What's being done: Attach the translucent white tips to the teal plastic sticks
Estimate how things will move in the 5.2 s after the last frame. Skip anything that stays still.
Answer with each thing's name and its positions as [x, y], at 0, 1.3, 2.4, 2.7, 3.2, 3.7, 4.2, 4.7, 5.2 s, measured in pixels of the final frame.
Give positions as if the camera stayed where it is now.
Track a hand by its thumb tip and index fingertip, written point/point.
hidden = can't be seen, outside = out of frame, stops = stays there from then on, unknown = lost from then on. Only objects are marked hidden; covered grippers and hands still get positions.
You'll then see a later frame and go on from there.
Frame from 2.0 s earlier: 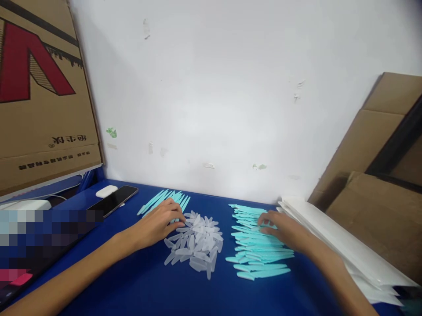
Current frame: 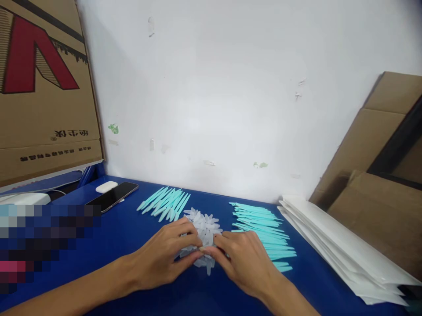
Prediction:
teal plastic stick: [200, 249] [205, 227] [201, 242] [200, 207] hidden hidden hidden hidden hidden
translucent white tip: hidden [191, 224] [189, 237] [188, 208] hidden hidden hidden hidden hidden
left hand: [200, 253]/[203, 253] [195, 219]/[193, 220] [203, 242]/[199, 244] [182, 209]/[188, 206] [162, 202]/[160, 206] [183, 227]/[183, 230] [181, 232]/[178, 235] [186, 216]/[187, 215] [190, 212]/[183, 216]
right hand: [206, 248]/[219, 257] [221, 234]/[209, 222] [208, 249]/[197, 227] [246, 215]/[236, 214] [242, 213]/[235, 211] [245, 214]/[243, 217] [257, 228]/[254, 230] [256, 222]/[257, 230] [236, 221]/[230, 216]

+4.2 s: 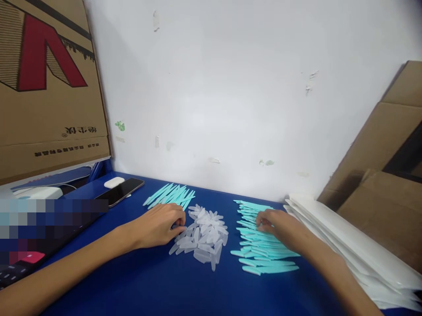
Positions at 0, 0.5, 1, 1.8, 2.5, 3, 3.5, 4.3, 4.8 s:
teal plastic stick: hidden hidden [228, 216] [209, 226] [206, 232] [212, 215] hidden hidden hidden
translucent white tip: hidden [190, 209] [192, 214] [192, 219] [196, 230] [196, 219] hidden hidden hidden
left hand: [185, 227]/[182, 230] [190, 211]/[191, 210] [195, 207]/[188, 212] [200, 219]/[194, 221] [203, 228]/[194, 230] [192, 221]/[198, 218] [175, 204]/[175, 206] [177, 235]/[181, 235] [187, 217]/[189, 218]
right hand: [262, 226]/[259, 228] [261, 220]/[262, 228] [241, 218]/[235, 213] [225, 231]/[216, 226] [222, 236]/[212, 235] [235, 220]/[226, 208] [242, 214]/[232, 206] [253, 230]/[252, 229] [256, 220]/[255, 222]

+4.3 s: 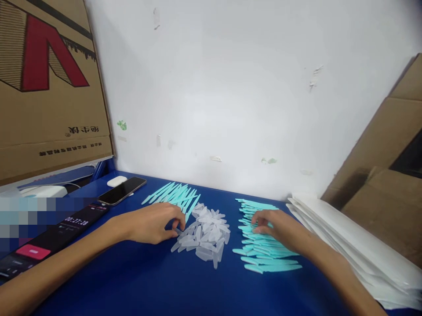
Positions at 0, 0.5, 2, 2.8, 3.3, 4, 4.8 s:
teal plastic stick: hidden hidden [209, 238] [193, 207] [194, 205] [191, 204] [191, 201]
translucent white tip: hidden [191, 208] [203, 236] hidden hidden hidden hidden
left hand: [179, 234]/[183, 233] [189, 215]/[191, 217] [202, 238]/[212, 233] [190, 216]/[189, 209] [187, 212]/[190, 211] [186, 211]/[185, 207] [193, 232]/[189, 230]
right hand: [255, 228]/[254, 227] [258, 218]/[257, 221] [215, 245]/[211, 240] [239, 217]/[231, 211] [237, 219]/[229, 214] [242, 215]/[235, 210] [262, 221]/[258, 221]

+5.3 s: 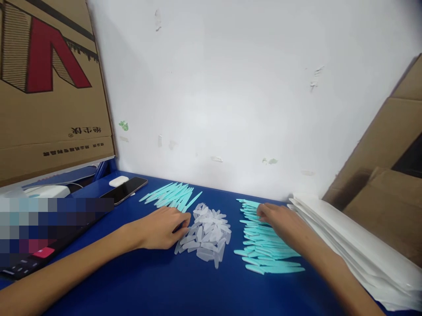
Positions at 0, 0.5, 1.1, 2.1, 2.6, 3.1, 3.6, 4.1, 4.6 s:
teal plastic stick: hidden [244, 216] [235, 215] [219, 236] [214, 242] hidden hidden hidden hidden
translucent white tip: hidden hidden [194, 209] [204, 231] [199, 237] hidden hidden hidden hidden
left hand: [188, 228]/[183, 232] [190, 230]/[187, 228] [195, 207]/[195, 211] [210, 235]/[202, 235] [210, 241]/[210, 243] [174, 193]/[172, 196] [184, 209]/[184, 211] [190, 239]/[186, 239] [195, 222]/[197, 220]
right hand: [266, 216]/[262, 220] [256, 218]/[250, 219] [243, 218]/[235, 212] [219, 243]/[215, 234] [213, 251]/[207, 225] [261, 208]/[259, 204] [263, 217]/[260, 215] [263, 210]/[263, 211] [237, 222]/[229, 217]

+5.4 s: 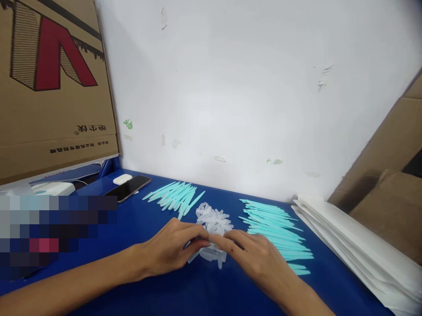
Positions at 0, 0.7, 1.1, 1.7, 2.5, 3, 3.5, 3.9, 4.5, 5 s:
teal plastic stick: hidden hidden hidden hidden hidden [230, 215] [220, 222] [215, 230] hidden hidden
translucent white tip: [181, 241] [181, 241] [181, 241] [189, 229] [199, 214] [204, 213] [207, 220] [206, 229] hidden hidden
left hand: [206, 241]/[210, 241] [180, 192]/[179, 194] [183, 199]/[180, 199] [183, 234]/[173, 239] [197, 220]/[199, 219] [197, 216]/[203, 212] [199, 223]/[208, 218] [202, 233]/[213, 228] [179, 199]/[177, 202] [192, 216]/[186, 220]
right hand: [231, 242]/[211, 234] [267, 205]/[263, 198] [266, 213]/[260, 209] [273, 212]/[265, 206] [276, 209]/[270, 210] [245, 219]/[237, 215] [240, 224]/[230, 220] [232, 234]/[221, 232] [270, 204]/[265, 204] [271, 213]/[265, 211]

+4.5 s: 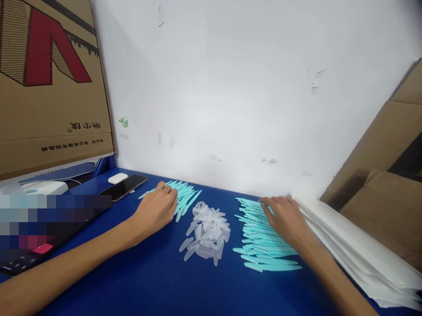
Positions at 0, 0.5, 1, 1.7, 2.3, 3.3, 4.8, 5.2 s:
teal plastic stick: hidden hidden hidden [224, 213] [221, 216] [217, 222] [220, 223] [216, 228]
translucent white tip: [186, 244] [186, 244] [190, 239] [197, 214] [201, 215] [200, 220] [198, 216] [202, 228]
left hand: [175, 198]/[173, 202] [188, 215]/[182, 220] [185, 242]/[176, 248] [194, 221]/[189, 226] [195, 221]/[192, 227] [196, 222]/[193, 228] [195, 222]/[192, 229] [198, 229]/[197, 233]
right hand: [265, 203]/[260, 203] [266, 212]/[260, 210] [267, 207]/[260, 206] [241, 214]/[235, 212] [240, 218]/[230, 210] [237, 221]/[232, 221] [238, 219]/[238, 225] [232, 225]/[231, 230]

